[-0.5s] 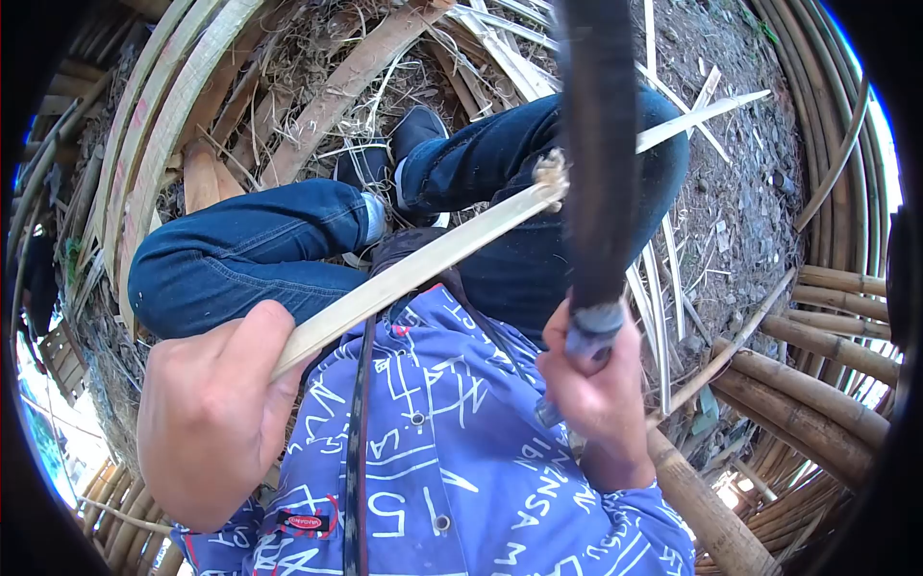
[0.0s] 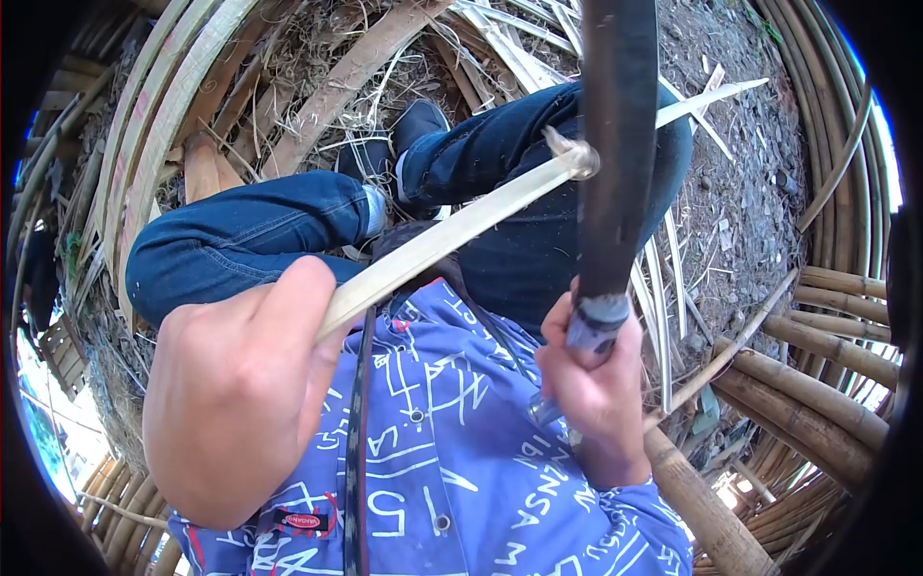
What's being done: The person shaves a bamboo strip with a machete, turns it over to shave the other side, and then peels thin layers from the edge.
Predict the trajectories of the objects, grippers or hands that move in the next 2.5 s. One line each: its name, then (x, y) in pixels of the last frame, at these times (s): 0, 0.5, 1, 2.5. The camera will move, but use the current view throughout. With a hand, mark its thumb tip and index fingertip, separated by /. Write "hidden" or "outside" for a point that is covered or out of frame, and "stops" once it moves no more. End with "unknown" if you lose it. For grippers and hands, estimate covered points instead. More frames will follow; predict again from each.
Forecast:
machete with dark blade: (616, 180) (627, 172) (634, 170) (610, 162)
left hand: (331, 308)/(308, 319) (333, 296)/(315, 307) (335, 319)/(342, 300) (381, 269)/(387, 239)
right hand: (555, 341)/(570, 310) (557, 333)/(572, 284) (552, 334)/(569, 273) (536, 325)/(549, 253)

